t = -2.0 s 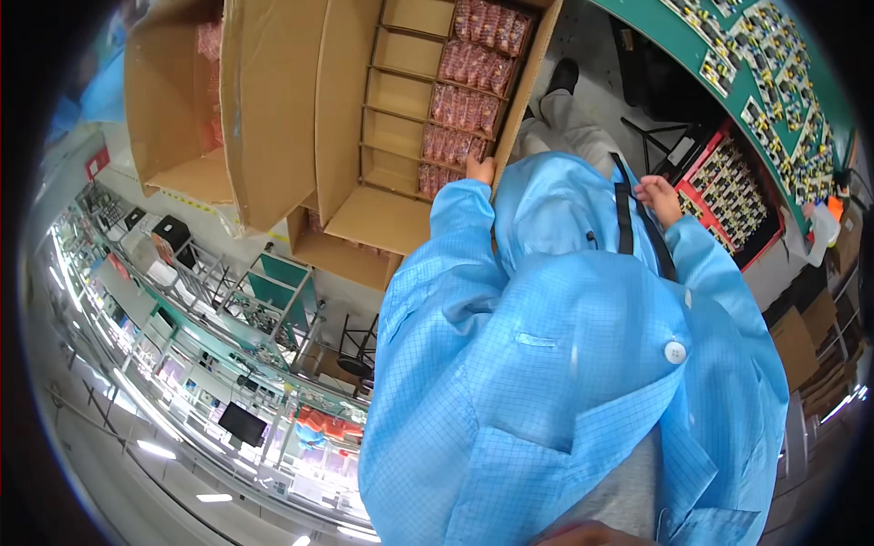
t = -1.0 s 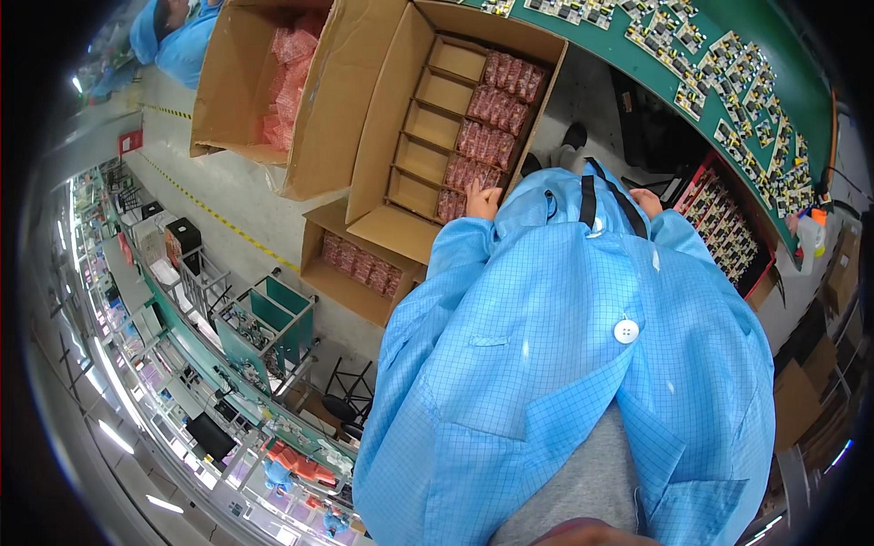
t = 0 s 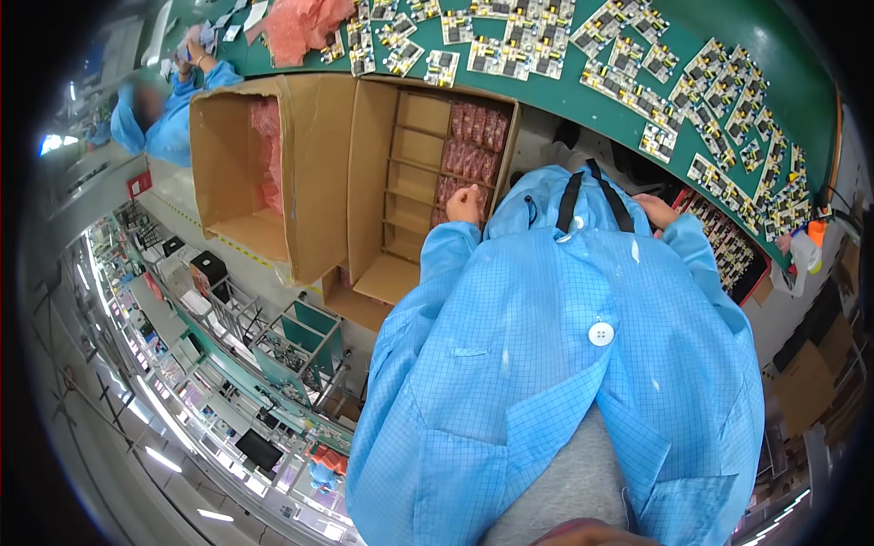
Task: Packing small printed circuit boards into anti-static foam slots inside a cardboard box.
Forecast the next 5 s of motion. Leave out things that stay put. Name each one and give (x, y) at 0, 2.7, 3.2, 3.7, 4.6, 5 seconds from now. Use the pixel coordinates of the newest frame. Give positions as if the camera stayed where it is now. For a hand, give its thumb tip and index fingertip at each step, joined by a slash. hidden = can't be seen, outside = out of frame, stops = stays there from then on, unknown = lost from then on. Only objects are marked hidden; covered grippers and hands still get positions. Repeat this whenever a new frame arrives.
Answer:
small printed circuit board: hidden outside outside (691, 13) (678, 55) (676, 64)
right hand: (634, 200)/(628, 203) outside outside (673, 9)/(677, 8) (666, 56)/(667, 51) (678, 70)/(679, 65)

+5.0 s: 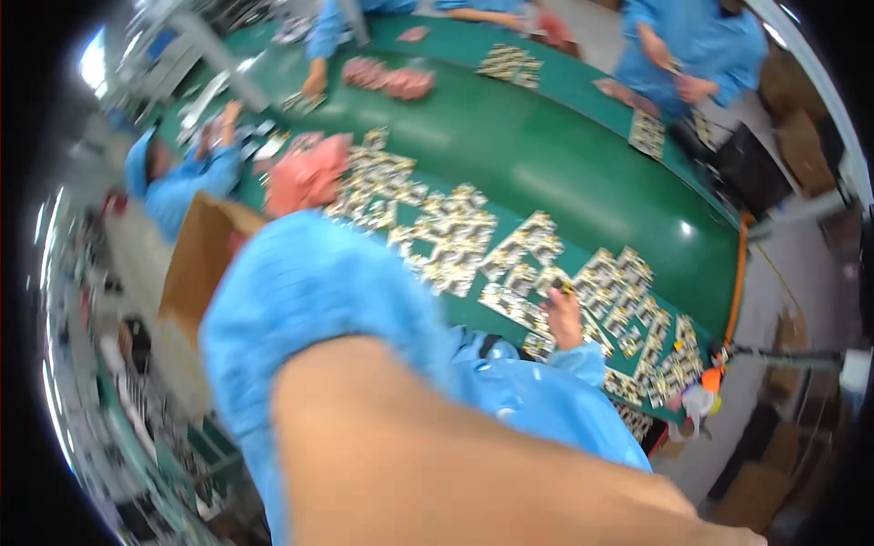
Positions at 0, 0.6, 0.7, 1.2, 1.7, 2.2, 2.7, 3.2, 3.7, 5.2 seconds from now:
small printed circuit board: (554, 285) (543, 281) (542, 280) (529, 255) (514, 282) (506, 288) (507, 298) (515, 335) (496, 332) (487, 320)
pink bubble bag: hidden hidden hidden hidden hidden hidden (330, 176) (460, 310) stops
left hand: (491, 505)/(586, 470) (415, 332)/(456, 296) (428, 333)/(468, 303) (421, 224)/(446, 211) (340, 185)/(329, 179) (331, 181)/(320, 180) (332, 187)/(328, 188) (461, 333)/(471, 321) (466, 333)/(469, 323) (471, 319)/(469, 316)
right hand: (554, 291)/(558, 286) (554, 286)/(556, 277) (550, 284)/(552, 277) (524, 267)/(524, 257) (508, 291)/(512, 277) (502, 286)/(510, 274) (504, 307)/(511, 291) (518, 336)/(520, 330) (494, 339)/(501, 332) (491, 335)/(497, 326)

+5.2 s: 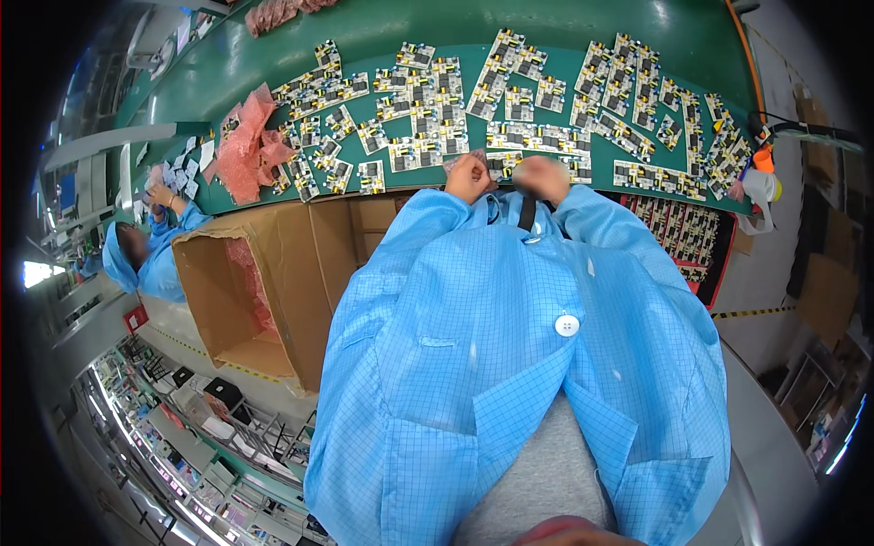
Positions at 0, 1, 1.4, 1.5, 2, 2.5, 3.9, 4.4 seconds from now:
pink bubble bag: (467, 162) (474, 157) (477, 158) (476, 158) (481, 152) (491, 151) (489, 166) (506, 162)
left hand: (486, 173)/(482, 171) (486, 173)/(484, 169) (487, 170)/(486, 164) (487, 168)/(485, 162) (492, 161)/(490, 157) (506, 165)/(504, 159) (479, 154)/(482, 148) (485, 149)/(502, 143)
right hand: (516, 178)/(518, 166) (514, 172)/(515, 163) (509, 175)/(510, 162) (506, 178)/(508, 163) (510, 167)/(511, 156) (516, 162)/(515, 153) (514, 154)/(516, 146) (527, 139)/(525, 135)

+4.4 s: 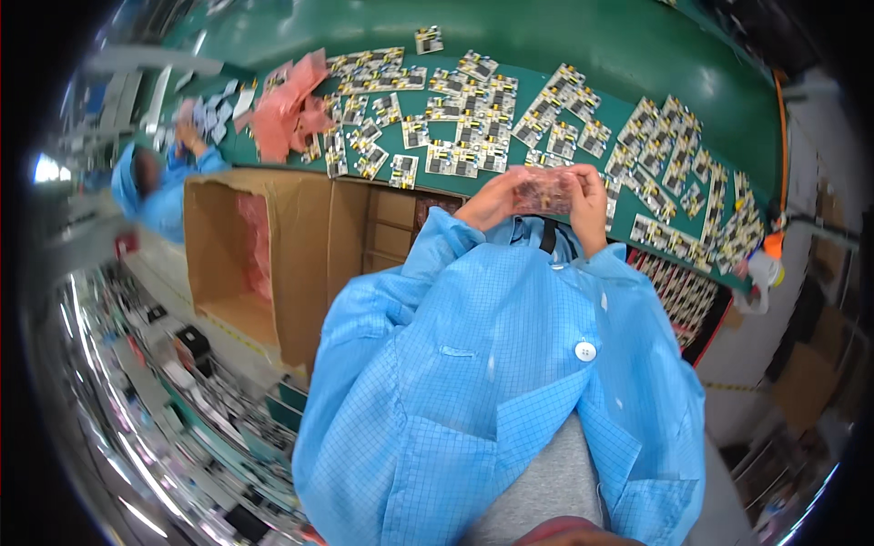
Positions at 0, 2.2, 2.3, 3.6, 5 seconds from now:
small printed circuit board: (544, 191) (414, 155) (410, 155) (376, 89) (390, 138)
pink bubble bag: (542, 191) (412, 154) (409, 154) (375, 85) (390, 137)
small printed circuit board: (429, 40) (451, 44) (450, 46) (527, 97) (568, 215)
left hand: (528, 173)/(543, 173) (417, 151)/(388, 152) (414, 148)/(386, 148) (383, 104)/(378, 104) (516, 197)/(520, 175)
right hand: (568, 175)/(567, 171) (456, 45)/(480, 25) (460, 44)/(482, 25) (566, 101)/(558, 108) (569, 220)/(570, 213)

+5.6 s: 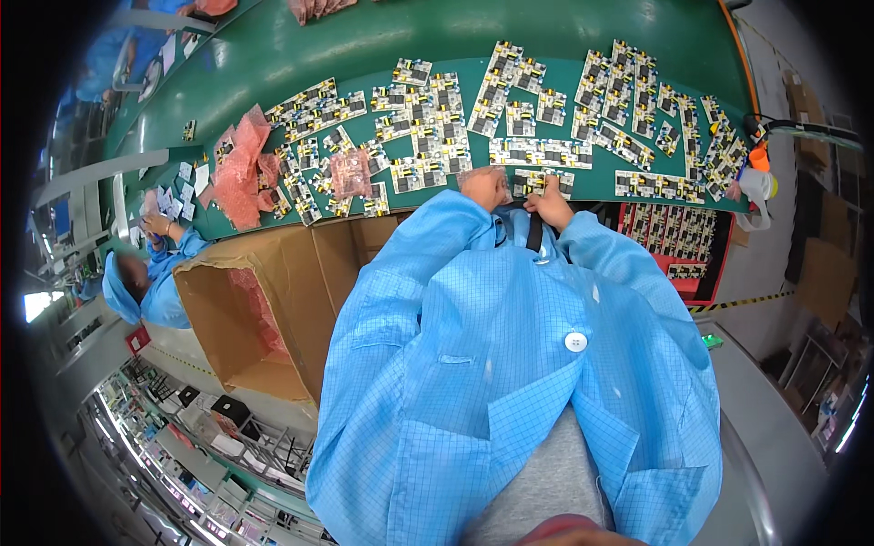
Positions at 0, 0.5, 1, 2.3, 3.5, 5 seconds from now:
small printed circuit board: (530, 183) (524, 189) (521, 186) (516, 176) (507, 166) (495, 179)
pink bubble bag: (485, 183) (487, 185) (484, 183) (489, 175) (498, 164) (490, 178)
left hand: (501, 186)/(498, 185) (497, 192)/(491, 190) (497, 193)/(490, 191) (501, 189)/(503, 181) (502, 180)/(501, 171) (479, 170)/(477, 159)
right hand: (530, 195)/(540, 179) (537, 201)/(536, 184) (531, 196)/(529, 191) (523, 195)/(521, 182) (519, 177)/(516, 172) (509, 188)/(501, 179)

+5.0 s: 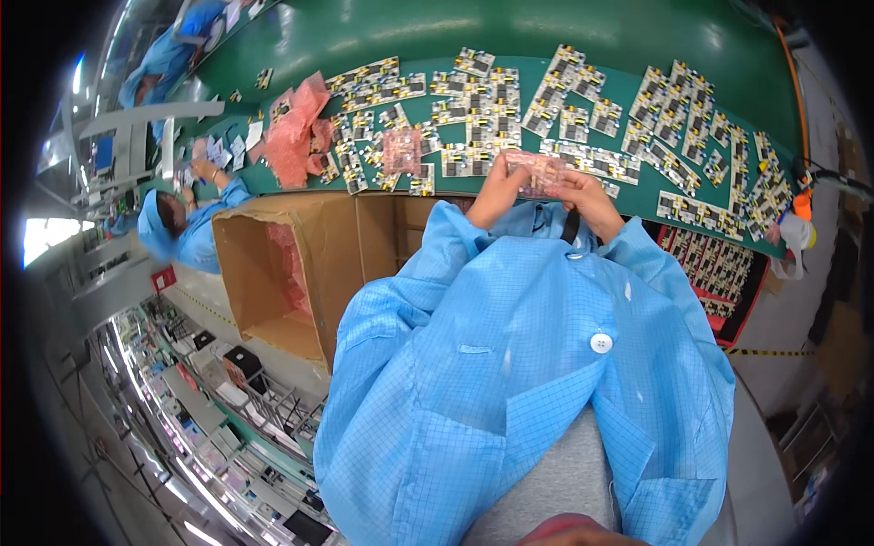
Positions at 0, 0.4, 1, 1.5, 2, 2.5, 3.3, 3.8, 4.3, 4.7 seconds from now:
small printed circuit board: (538, 176) (491, 167) (400, 151) stops
pink bubble bag: (534, 175) (488, 166) (400, 150) stops
pink bubble bag: hidden hidden hidden (323, 146) (341, 153) (525, 184) (532, 186) (549, 197) (542, 191) hidden
small printed circuit board: (604, 188) (604, 188) (604, 188) (604, 188) (604, 188) (599, 190) (590, 201) (596, 195) (589, 191) (587, 192)
left hand: (525, 167)/(525, 155) (480, 165)/(484, 155) (386, 155)/(389, 160) (330, 168)/(327, 170) (324, 160)/(322, 154) (514, 181)/(515, 160) (519, 179)/(527, 171) (549, 188)/(555, 178) (548, 192)/(552, 181) (548, 189)/(546, 182)
right hand: (552, 189)/(546, 179) (538, 171)/(531, 158) (591, 187)/(586, 182) (611, 191)/(609, 186) (626, 200)/(630, 194) (594, 206)/(621, 186) (580, 209)/(596, 195) (590, 184)/(608, 188) (594, 192)/(601, 191) (588, 205)/(595, 194)

